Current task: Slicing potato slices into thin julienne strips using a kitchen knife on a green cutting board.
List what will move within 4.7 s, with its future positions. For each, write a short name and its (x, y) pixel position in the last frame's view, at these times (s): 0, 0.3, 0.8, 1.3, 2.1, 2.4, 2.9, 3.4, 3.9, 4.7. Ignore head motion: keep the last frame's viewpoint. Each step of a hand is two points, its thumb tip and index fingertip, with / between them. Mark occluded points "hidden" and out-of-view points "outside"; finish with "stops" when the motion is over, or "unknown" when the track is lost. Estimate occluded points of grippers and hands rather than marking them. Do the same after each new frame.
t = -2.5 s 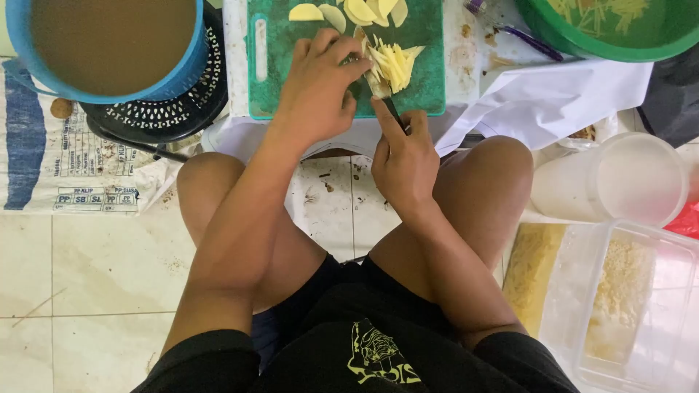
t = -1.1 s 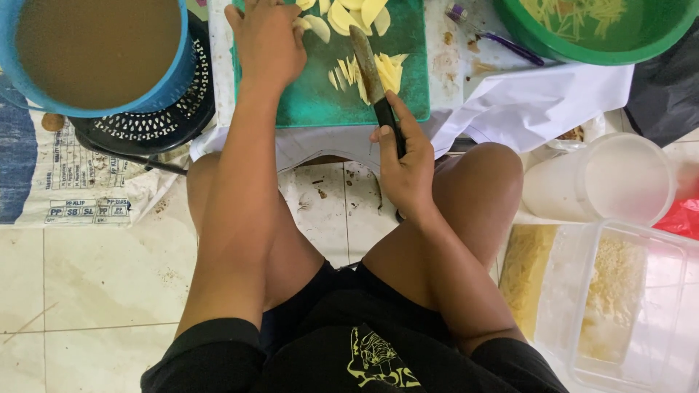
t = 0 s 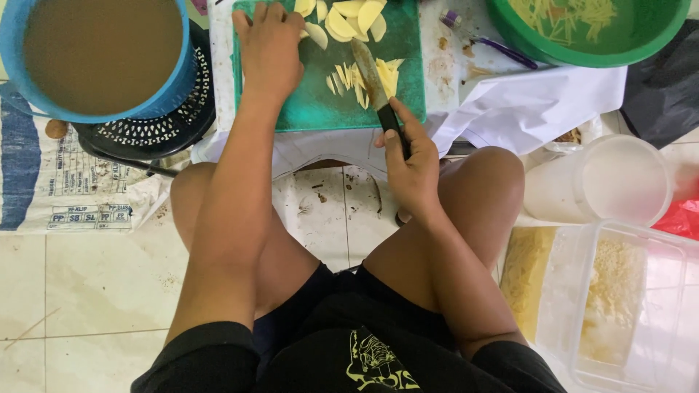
black-handled kitchen knife: (379, 98) (380, 99) (348, 113) (334, 115) (327, 116) (327, 117) (329, 117) (328, 115) (325, 111) (328, 117)
yellow potato slice stack: hidden (290, 28) (303, 80) (314, 93) stops
left hand: (287, 44)/(297, 26) (274, 45)/(283, 24) (295, 96)/(307, 61) (306, 110)/(313, 101) (299, 108)/(308, 100) (301, 105)/(309, 102) (307, 103)/(310, 101) stops
right hand: (390, 136)/(392, 101) (390, 137)/(392, 101) (362, 150)/(360, 114) (348, 155)/(342, 116) (335, 165)/(331, 125) (336, 167)/(330, 125) (342, 165)/(333, 123) (343, 164)/(332, 123) (339, 158)/(331, 118) (340, 165)/(332, 123)

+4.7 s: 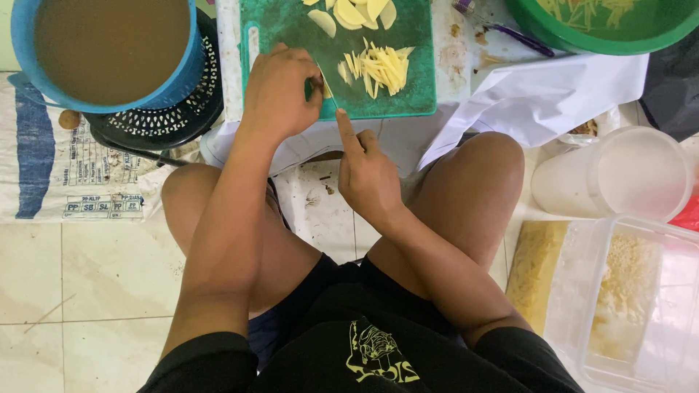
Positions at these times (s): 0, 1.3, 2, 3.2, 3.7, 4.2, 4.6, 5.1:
right hand: (350, 156)/(342, 113) (351, 150)/(345, 106) (346, 156)/(341, 114) (348, 153)/(345, 110) (343, 160)/(338, 115) (339, 145)/(335, 105) (349, 148)/(347, 106) (342, 161)/(337, 117)

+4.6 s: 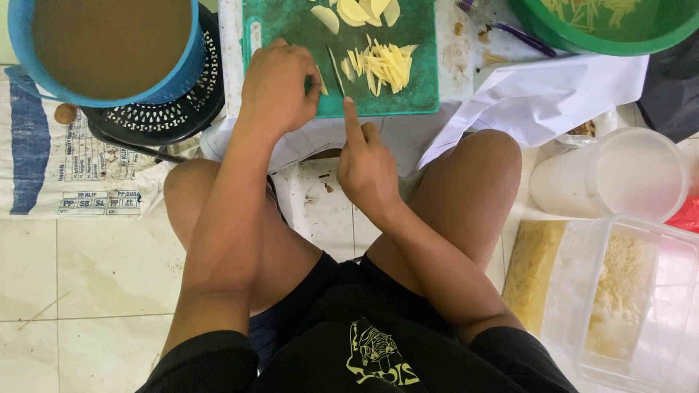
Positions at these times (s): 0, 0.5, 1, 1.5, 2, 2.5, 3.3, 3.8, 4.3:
black-handled kitchen knife: (345, 96) (335, 106) (333, 107) (334, 108) (334, 112) (335, 117) (347, 126) (365, 121) (346, 126)
yellow potato slice stack: (321, 82) (322, 83) (322, 83) (320, 84) (320, 81) (321, 89) (326, 96) stops
left hand: (308, 85)/(311, 89) (307, 88)/(314, 91) (307, 89)/(314, 90) (309, 94)/(315, 93) (316, 91)/(318, 86) (320, 104)/(323, 102) stops
right hand: (351, 145)/(350, 103) (344, 158)/(340, 114) (340, 161)/(340, 114) (343, 163)/(340, 116) (350, 163)/(336, 113) (348, 157)/(335, 119) (361, 166)/(348, 125) (377, 160)/(365, 122) (361, 167)/(344, 130)

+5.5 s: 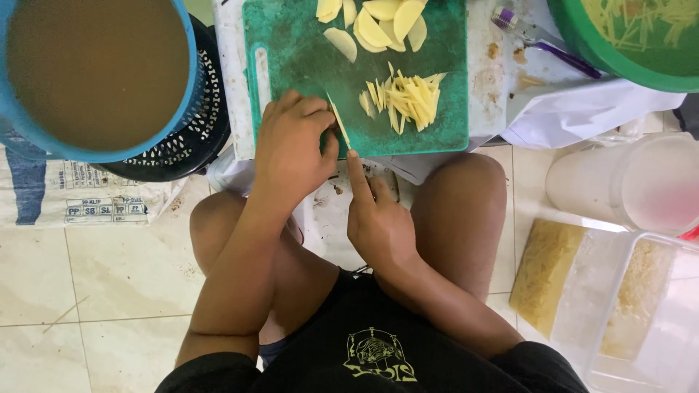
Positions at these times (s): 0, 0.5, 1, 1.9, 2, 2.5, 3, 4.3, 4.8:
black-handled kitchen knife: (349, 150) (374, 132) (353, 150) (373, 130) (370, 133) (356, 139) (352, 137) (385, 132) (415, 122)
left hand: (331, 133)/(335, 127) (333, 132)/(339, 130) (333, 135)/(338, 128) (331, 129)/(337, 129) (329, 128)/(335, 129) (320, 122)/(326, 121) (324, 124)/(330, 120) (340, 120)/(351, 115) (379, 117)/(395, 101)
right hand: (363, 197)/(351, 153) (384, 180)/(375, 138) (365, 199)/(353, 157) (379, 180)/(374, 137) (379, 183)/(371, 140) (368, 187)/(358, 145) (365, 187)/(354, 142) (401, 172)/(388, 138) (427, 167)/(410, 138)

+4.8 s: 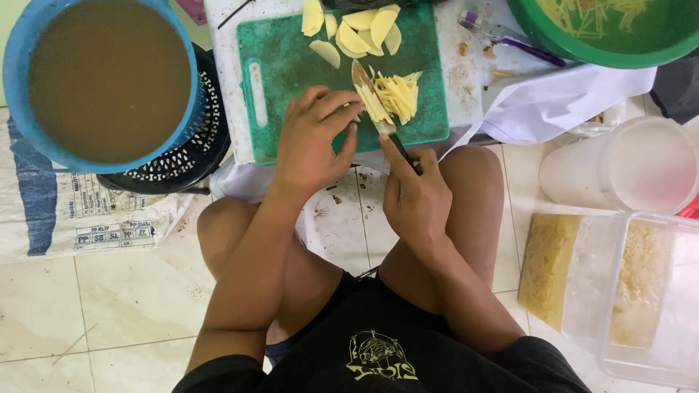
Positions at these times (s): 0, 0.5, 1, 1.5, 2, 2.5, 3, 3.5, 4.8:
black-handled kitchen knife: (383, 122) (381, 126) (385, 135) (378, 131) (360, 120) (352, 124) (370, 125) (367, 126) (321, 142)
thin pale half-moon potato slice: (325, 52) (325, 52) (325, 52) (325, 57) (324, 60) (314, 75) (311, 76) (311, 78) (295, 110)
left hand: (351, 121)/(364, 105) (372, 127)/(379, 108) (347, 120)/(369, 82) (317, 67)/(323, 52) (315, 66)/(324, 54) (293, 88)/(299, 54) (302, 86)/(306, 67) (303, 86)/(315, 67) (280, 116)/(280, 95)
right hand: (400, 162)/(380, 136) (400, 163)/(378, 139) (393, 172)/(390, 138) (394, 169)/(395, 135) (378, 154)/(372, 122) (375, 162)/(368, 126) (388, 160)/(384, 125) (391, 157)/(380, 126) (342, 180)/(338, 147)

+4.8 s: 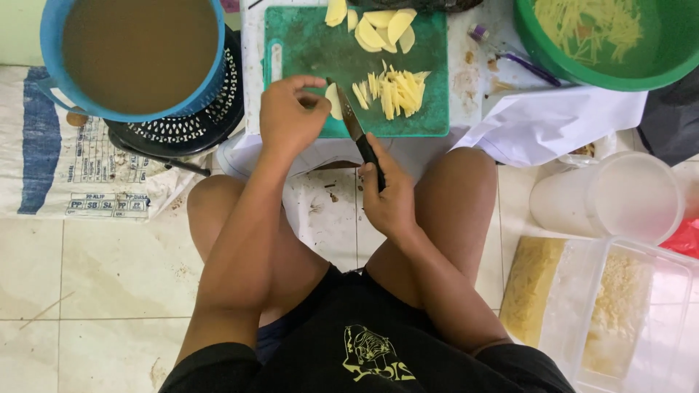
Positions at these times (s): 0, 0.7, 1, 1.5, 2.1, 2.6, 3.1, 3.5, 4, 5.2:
left hand: (319, 106)/(321, 87) (322, 110)/(325, 106) (328, 105)/(333, 110) (336, 110)/(338, 108) (330, 110)/(333, 110) (332, 108)/(333, 108) (323, 105)/(325, 109) (328, 112)/(329, 113) (327, 110)/(330, 113) (322, 112)/(324, 114)
right hand: (369, 169)/(369, 137) (369, 165)/(364, 133) (367, 168)/(361, 134) (360, 179)/(356, 141) (369, 176)/(371, 138) (359, 176)/(358, 138) (350, 173)/(349, 133) (366, 174)/(369, 135) (354, 177)/(352, 140) (362, 171)/(363, 134)

